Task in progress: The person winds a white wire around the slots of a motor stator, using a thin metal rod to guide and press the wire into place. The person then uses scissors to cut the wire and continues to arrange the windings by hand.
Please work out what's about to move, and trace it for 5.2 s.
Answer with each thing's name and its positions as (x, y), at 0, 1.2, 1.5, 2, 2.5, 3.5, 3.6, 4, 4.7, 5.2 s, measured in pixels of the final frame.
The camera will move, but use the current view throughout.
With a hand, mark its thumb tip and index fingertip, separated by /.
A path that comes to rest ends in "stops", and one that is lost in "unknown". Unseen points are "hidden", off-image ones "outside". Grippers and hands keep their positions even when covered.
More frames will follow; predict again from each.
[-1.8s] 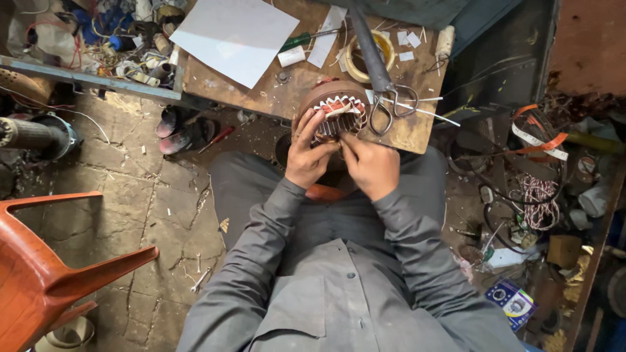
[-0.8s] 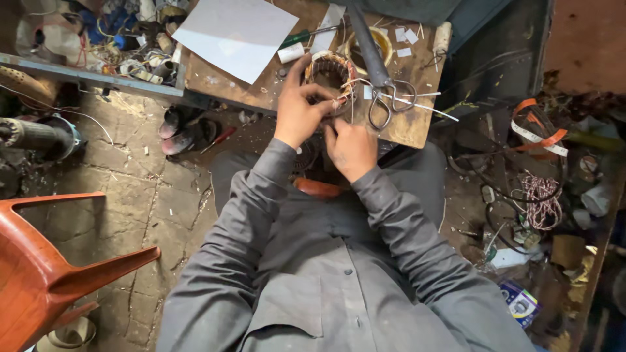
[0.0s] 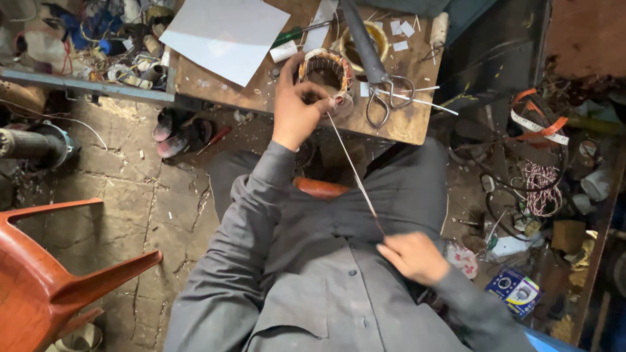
copper-wound motor stator: (326, 78) (324, 82) (321, 79) (319, 81) (327, 85) (328, 86) (330, 85) (332, 98) (341, 113) (340, 112)
white binding wire: (351, 164) (367, 176) (328, 138) (333, 149) (382, 159) (358, 137) stops
left hand: (332, 104)/(323, 101) (329, 114)/(332, 96) (322, 105)/(326, 96) (318, 116)/(323, 99) (325, 109)/(324, 105) (322, 114)/(318, 104) (321, 114)/(318, 105) (321, 132)/(326, 132) (320, 150)/(330, 147) (323, 148)/(330, 145)
right hand: (381, 250)/(396, 254) (365, 135)/(357, 137) (353, 151)/(341, 155) (340, 180)/(341, 181) (431, 212)/(435, 210) (383, 116)/(381, 108) (363, 98)/(362, 93) (339, 120)/(342, 112) (347, 145)/(349, 136) (341, 149)/(344, 143)

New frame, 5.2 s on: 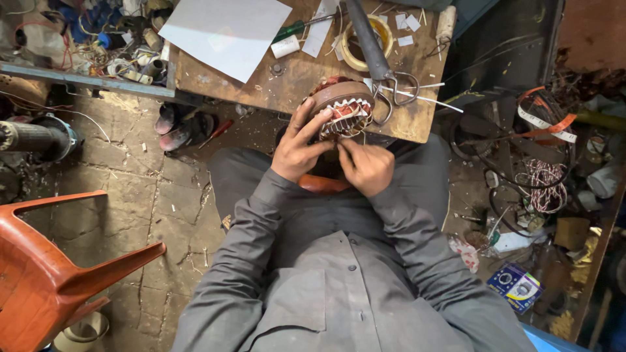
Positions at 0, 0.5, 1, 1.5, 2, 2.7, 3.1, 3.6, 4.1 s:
copper-wound motor stator: (341, 108) (338, 100) (323, 77) (328, 75) stops
white binding wire: (360, 133) (346, 119) (331, 105) (349, 117) (355, 163) (333, 144) (333, 132) (337, 136) (353, 156)
left hand: (323, 144)/(331, 141) (323, 138)/(330, 137) (325, 108)/(318, 99) (331, 98)/(325, 92) (329, 100)/(322, 91) (330, 110)/(334, 90) (341, 99)/(332, 89) (325, 100)/(324, 83) (323, 102)/(322, 96)
right hand: (341, 145)/(344, 139) (346, 130)/(338, 122) (345, 94)/(331, 71) (322, 147)/(326, 159) (398, 237)/(408, 211) (331, 158)/(334, 154) (364, 146)/(352, 154) (342, 169)/(343, 172) (380, 212)/(382, 211)

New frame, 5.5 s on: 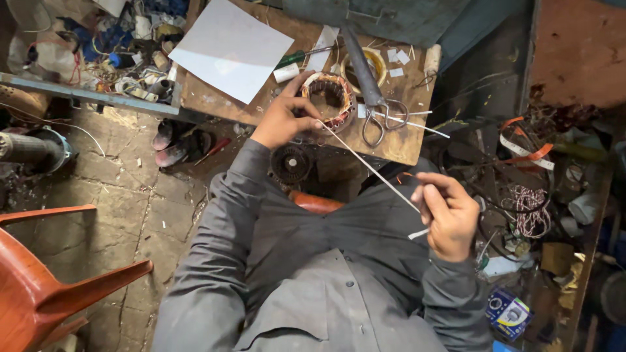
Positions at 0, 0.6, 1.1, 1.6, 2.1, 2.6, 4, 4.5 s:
copper-wound motor stator: (328, 101) (335, 124) stops
white binding wire: (372, 169) (338, 170) (333, 171) (332, 171) (331, 171) (331, 171) hidden (335, 170)
thin metal rod: (405, 175) hidden hidden (329, 162) hidden hidden hidden hidden
left hand: (317, 128)/(316, 119) (324, 160)/(326, 158) stops
right hand: (428, 187)/(423, 176) (354, 153)/(354, 143) (347, 163)/(343, 149) (339, 175)/(332, 159) (341, 169)/(337, 157) (343, 168)/(339, 155) (339, 168)/(330, 150) (346, 166)/(353, 143)

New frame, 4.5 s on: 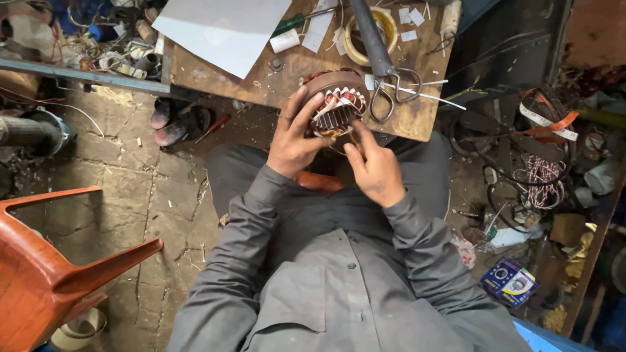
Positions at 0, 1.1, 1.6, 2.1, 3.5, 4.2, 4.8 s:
copper-wound motor stator: (334, 103) (330, 97) (331, 101) (334, 104) (320, 76) (328, 76) (321, 76)
white binding wire: (338, 151) (356, 208) (339, 176) (328, 156) (347, 96) (362, 161) (327, 119)
left hand: (325, 139)/(329, 138) (332, 135)/(328, 136) (329, 137)/(327, 136) (322, 143)/(327, 140) (327, 105)/(321, 97) (337, 102)/(330, 101) (330, 98)/(324, 93)
right hand: (350, 146)/(358, 121) (450, 340)/(470, 314) (369, 183)/(365, 177) (341, 144)/(335, 131) (337, 126)/(343, 128) (408, 259)/(425, 263) (327, 127)/(331, 121)

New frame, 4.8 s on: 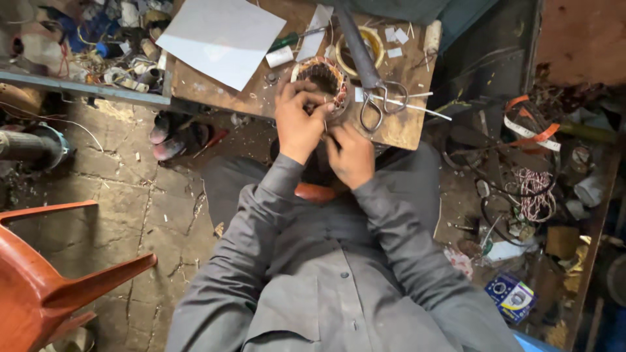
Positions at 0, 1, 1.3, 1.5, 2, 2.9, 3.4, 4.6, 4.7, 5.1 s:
copper-wound motor stator: (320, 87) (320, 87) (320, 86) (321, 87) (324, 86) (336, 101) (336, 105) (336, 112) stops
white binding wire: (326, 128) (327, 146) (334, 141) (342, 159) (370, 150) (423, 147) (421, 160) (390, 174) (382, 184) (378, 191)
left hand: (329, 107)/(322, 103) (325, 112)/(326, 104) (320, 114)/(316, 102) (323, 121)/(322, 108) (323, 113)/(317, 110) (334, 135)/(335, 133) (330, 141)/(336, 138) (324, 146)/(335, 143) stops
right hand: (326, 135)/(330, 130) (346, 182)/(339, 192) (353, 184)/(348, 189) (356, 198)/(353, 199) (414, 190)/(419, 189) (512, 154)/(521, 158) (504, 179)/(519, 165) (443, 193)/(445, 185) (430, 214)/(434, 198) (419, 241)/(420, 221)

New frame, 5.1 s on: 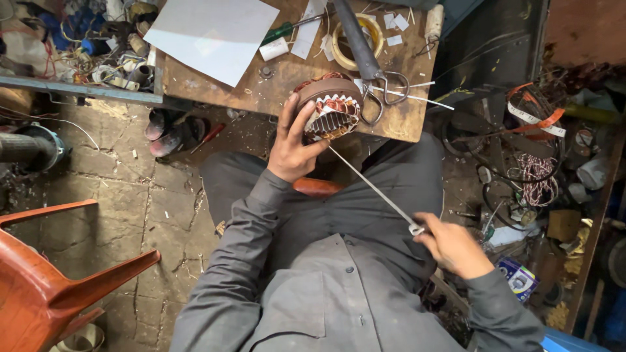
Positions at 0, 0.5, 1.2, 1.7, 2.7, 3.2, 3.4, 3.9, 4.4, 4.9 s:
white binding wire: (373, 187) (362, 176) (386, 174) (335, 153) hidden hidden hidden hidden hidden hidden
right hand: (415, 237)/(416, 217) (389, 207)/(398, 200) (447, 163)/(467, 136) (341, 144)/(342, 133) (340, 133)/(332, 128) (335, 142)/(326, 127) (335, 140)/(328, 127) (338, 130)/(336, 124) (338, 132)/(336, 124) (331, 134)/(329, 125)

